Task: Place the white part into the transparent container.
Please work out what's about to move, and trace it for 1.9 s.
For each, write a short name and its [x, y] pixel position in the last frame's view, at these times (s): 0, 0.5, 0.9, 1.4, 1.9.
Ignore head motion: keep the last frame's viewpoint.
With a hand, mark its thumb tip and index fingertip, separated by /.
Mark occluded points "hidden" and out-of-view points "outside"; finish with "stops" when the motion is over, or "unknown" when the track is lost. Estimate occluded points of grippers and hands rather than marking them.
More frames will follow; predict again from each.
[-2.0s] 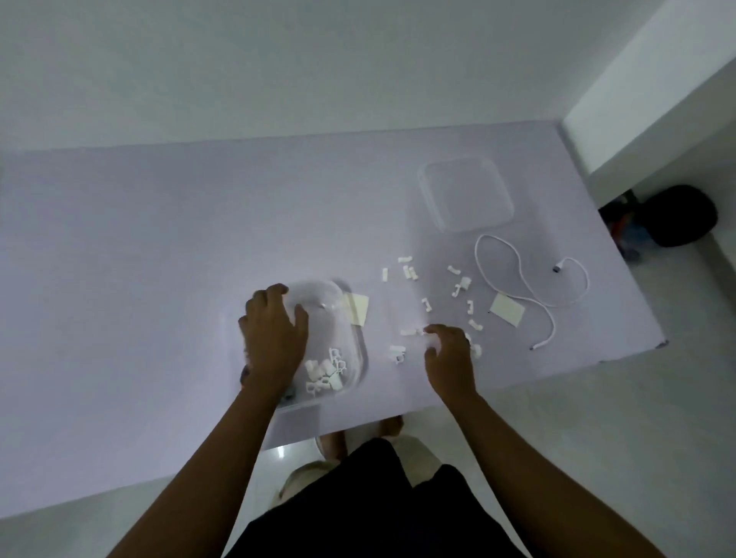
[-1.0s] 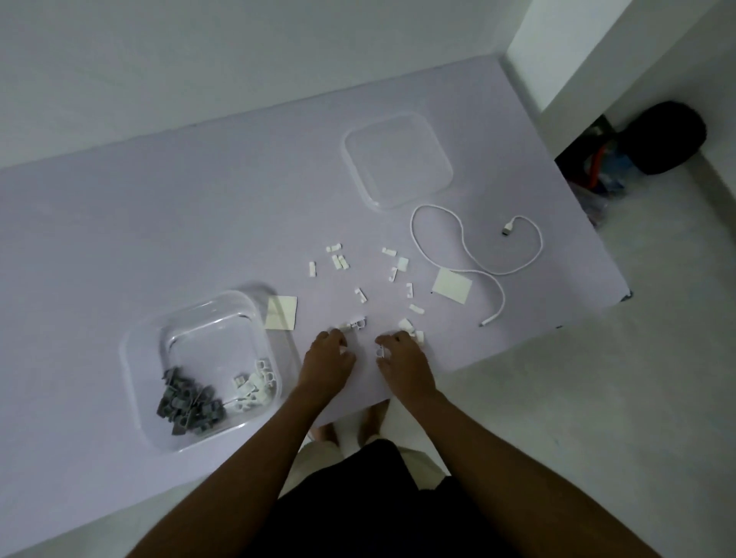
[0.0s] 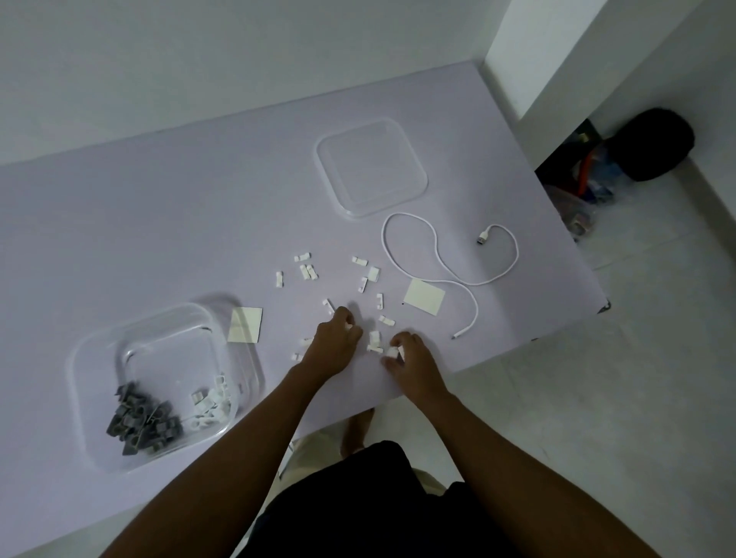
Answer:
bunch of square white clips: [394, 352] [411, 355] [411, 355] [402, 310] hidden
left hand: [356, 326]/[351, 328] [385, 332]/[367, 337] [372, 320]/[363, 334] [339, 317]/[337, 335] [314, 311]/[314, 327]
right hand: [383, 358]/[391, 348] [393, 366]/[410, 350] [404, 355]/[414, 352] [398, 296]/[399, 308] [371, 262]/[382, 259]

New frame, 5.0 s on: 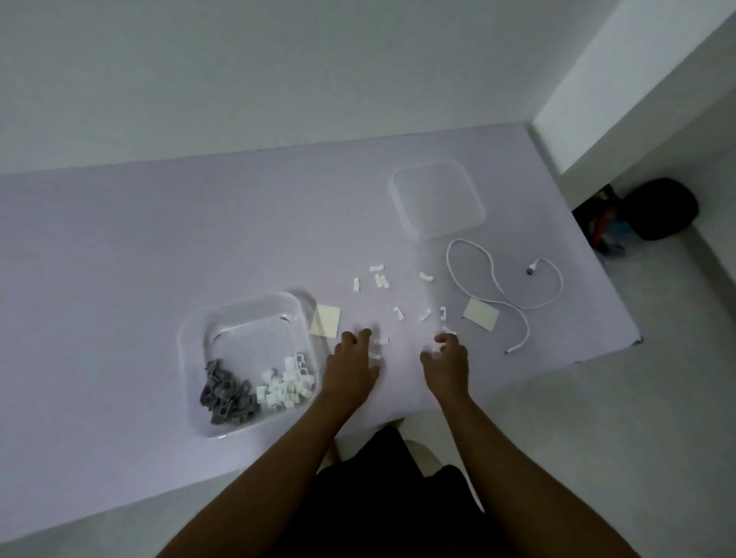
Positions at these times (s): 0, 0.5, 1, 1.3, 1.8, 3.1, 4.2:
handful of small white plastic parts: hidden [424, 350] [441, 334] [442, 323] [436, 317] hidden [461, 290]
handful of small white plastic parts: [377, 351] [392, 346] [401, 307] hidden hidden hidden hidden
left hand: [377, 364]/[368, 332] [390, 354]/[388, 343] [401, 310]/[395, 313] [414, 312]/[396, 303] [404, 308]/[399, 304] [413, 328]/[403, 325] [437, 335]/[431, 324]
right hand: [423, 356]/[433, 343] [428, 354]/[425, 348] [447, 334]/[444, 331] [447, 323]/[444, 321] [432, 323]/[426, 301] [434, 289]/[437, 303] [453, 267]/[454, 282]

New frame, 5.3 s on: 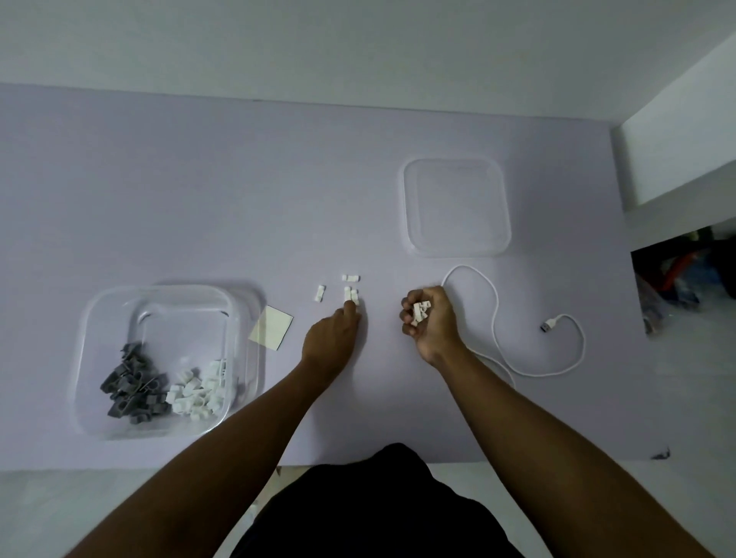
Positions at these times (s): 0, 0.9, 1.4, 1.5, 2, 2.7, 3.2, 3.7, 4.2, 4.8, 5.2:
handful of small white plastic parts: [421, 311] [366, 300] [376, 290] [386, 295] [380, 299] [359, 320] [340, 343] [385, 314] [364, 280] [299, 288] [243, 295]
handful of small white plastic parts: hidden hidden hidden hidden [317, 313] [275, 335] hidden hidden hidden hidden hidden
left hand: [350, 320]/[344, 315] [325, 318]/[314, 317] [324, 314]/[316, 314] [324, 310]/[318, 321] [318, 299]/[319, 313] [266, 324]/[271, 333] [291, 287]/[280, 291] [329, 293]/[317, 283] [314, 283]/[310, 284] [225, 266]/[223, 283] [144, 317]/[148, 322]
right hand: [414, 292]/[410, 303] [344, 306]/[349, 283] [362, 284]/[362, 285] [383, 281]/[373, 287] [354, 304]/[360, 290] [356, 294]/[351, 307] [320, 341]/[328, 326] [384, 289]/[383, 306] [349, 278]/[353, 273] [338, 280]/[343, 287] [241, 276]/[235, 292]

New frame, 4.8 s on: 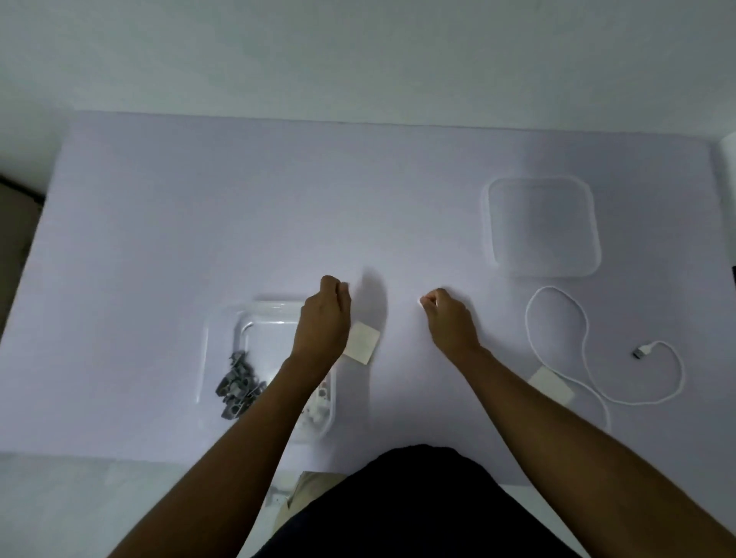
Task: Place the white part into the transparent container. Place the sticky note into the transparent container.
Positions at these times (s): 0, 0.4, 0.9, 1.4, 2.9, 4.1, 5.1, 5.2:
pale yellow sticky note: [361, 342] [361, 342] [361, 342] [361, 342] [361, 342] [432, 344] [295, 329] [300, 331]
pale yellow sticky note: [552, 387] [552, 387] [552, 387] [552, 387] [552, 387] [488, 351] [344, 337] [341, 337]
handful of small white plastic parts: [396, 308] [354, 313] [292, 358] [271, 347] [281, 334] stops
left hand: [333, 288]/[330, 303] [251, 330]/[252, 334] [240, 331]/[243, 320] [199, 314]/[223, 316] [432, 356]/[413, 331] [435, 335]/[430, 338] [280, 337]/[279, 335] [285, 338]/[284, 335]
right hand: [423, 299]/[426, 305] [347, 297]/[340, 312] [280, 332]/[274, 346] [264, 330]/[255, 334] [506, 393]/[519, 376] [493, 352]/[491, 355] [326, 356]/[329, 346] [324, 353]/[328, 343]

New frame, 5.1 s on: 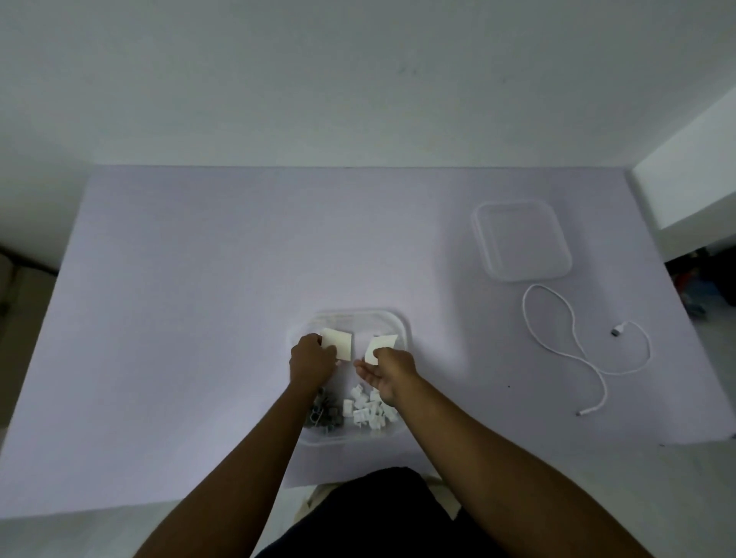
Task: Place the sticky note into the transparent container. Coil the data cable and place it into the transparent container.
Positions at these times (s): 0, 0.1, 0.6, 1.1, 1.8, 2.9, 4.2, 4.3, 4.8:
white data cable: [578, 344] [578, 344] [578, 344] [578, 344] [599, 348] outside outside outside outside
left hand: [329, 350]/[325, 350] [334, 351]/[329, 350] [346, 342]/[337, 335] [497, 349]/[491, 336] [592, 376]/[595, 358] outside outside outside outside
right hand: [376, 360]/[374, 353] [374, 357]/[374, 350] [394, 350]/[395, 337] [537, 379]/[540, 379] [614, 395]/[615, 411] outside outside outside outside

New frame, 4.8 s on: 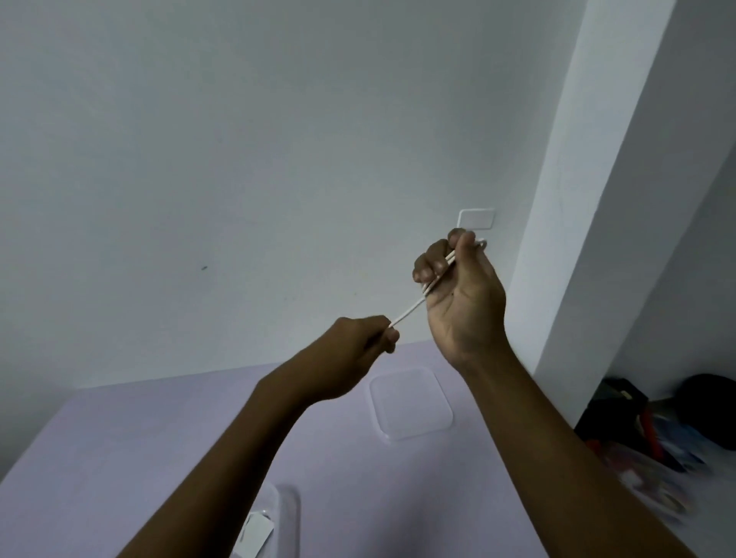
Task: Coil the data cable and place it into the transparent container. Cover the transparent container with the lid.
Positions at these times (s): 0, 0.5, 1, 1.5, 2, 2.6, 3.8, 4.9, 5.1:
white data cable: [437, 280] [402, 329] [357, 358] [257, 372] [161, 359] [173, 402] [200, 537] [223, 534] hidden
left hand: [394, 331]/[383, 354] [377, 314]/[377, 314] [349, 320]/[352, 309] [249, 362]/[262, 339] [167, 346]/[174, 321] [180, 407]/[197, 381] [200, 530]/[197, 536] [277, 431]/[279, 429] [330, 410]/[328, 411]
right hand: [462, 232]/[449, 252] [396, 313]/[400, 340] [368, 341]/[378, 365] [266, 350]/[273, 375] [186, 352]/[184, 357] [202, 391]/[197, 395] [218, 549]/[214, 549] [318, 433]/[315, 432] [378, 412]/[381, 408]

